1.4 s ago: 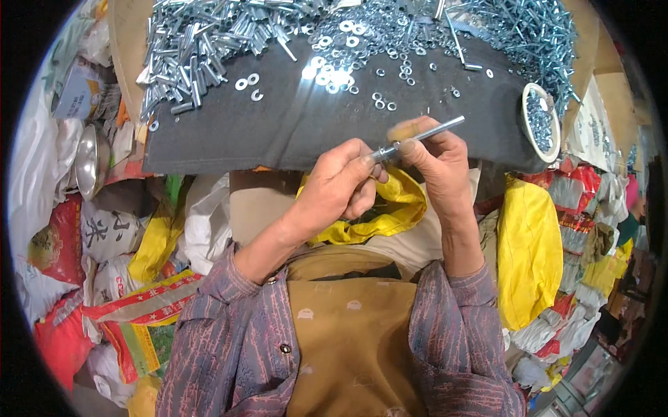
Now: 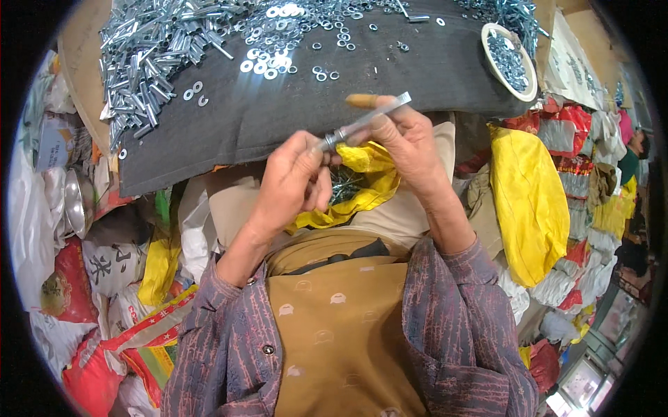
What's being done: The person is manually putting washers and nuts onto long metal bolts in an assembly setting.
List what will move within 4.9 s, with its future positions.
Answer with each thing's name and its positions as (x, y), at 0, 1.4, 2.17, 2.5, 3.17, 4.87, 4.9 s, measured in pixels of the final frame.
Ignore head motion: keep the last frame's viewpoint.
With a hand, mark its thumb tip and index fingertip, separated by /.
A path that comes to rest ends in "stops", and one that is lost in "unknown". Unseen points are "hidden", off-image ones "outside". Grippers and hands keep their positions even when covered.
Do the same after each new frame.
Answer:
large yellow woven sack: (528, 203) (528, 203) (521, 190) (531, 186) (533, 268) outside outside
left hand: (317, 145)/(328, 162) (294, 203)/(291, 181) (362, 206)/(366, 187) (386, 206)/(386, 189) (464, 263)/(464, 223) (355, 34)/(368, 54) (345, 33)/(359, 54)
right hand: (365, 122)/(348, 107) (358, 174)/(355, 148) (518, 206)/(531, 208) (552, 187)/(554, 188) (593, 282)/(595, 265) unknown

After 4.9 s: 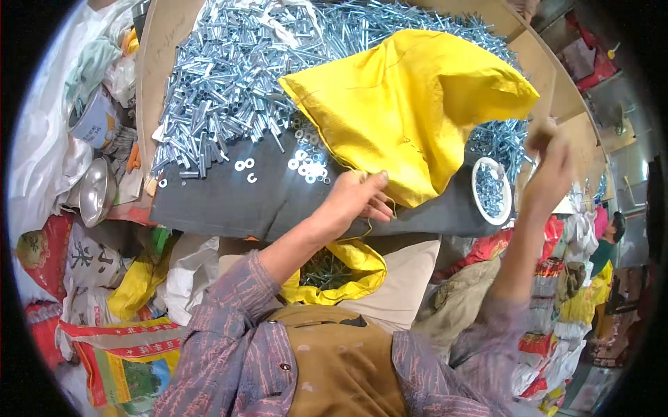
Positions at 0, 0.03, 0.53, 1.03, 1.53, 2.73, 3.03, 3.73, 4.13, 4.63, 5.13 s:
large yellow woven sack: (409, 109) (414, 110) (431, 120) (456, 115) (466, 100) (499, 118) (505, 125) (524, 126) (530, 143) (509, 144) (482, 95)
left hand: (387, 170)/(389, 182) (381, 168)/(382, 181) (348, 124)/(349, 131) (410, 106)/(390, 111) (407, 156)/(395, 138) (416, 44)/(385, 35) (448, 88)/(452, 74) (426, 89)/(421, 72) (467, 80)/(468, 63) (445, 114)/(440, 97) outside
right hand: (542, 129)/(527, 120) (534, 165)/(518, 157) (395, 206)/(425, 194) (432, 176)/(441, 173) (435, 175)/(444, 173) (425, 177)/(431, 155) (479, 177)/(477, 170) (441, 172)/(473, 158) (419, 143)/(463, 127) (423, 182)/(457, 168) (494, 75)/(496, 74)

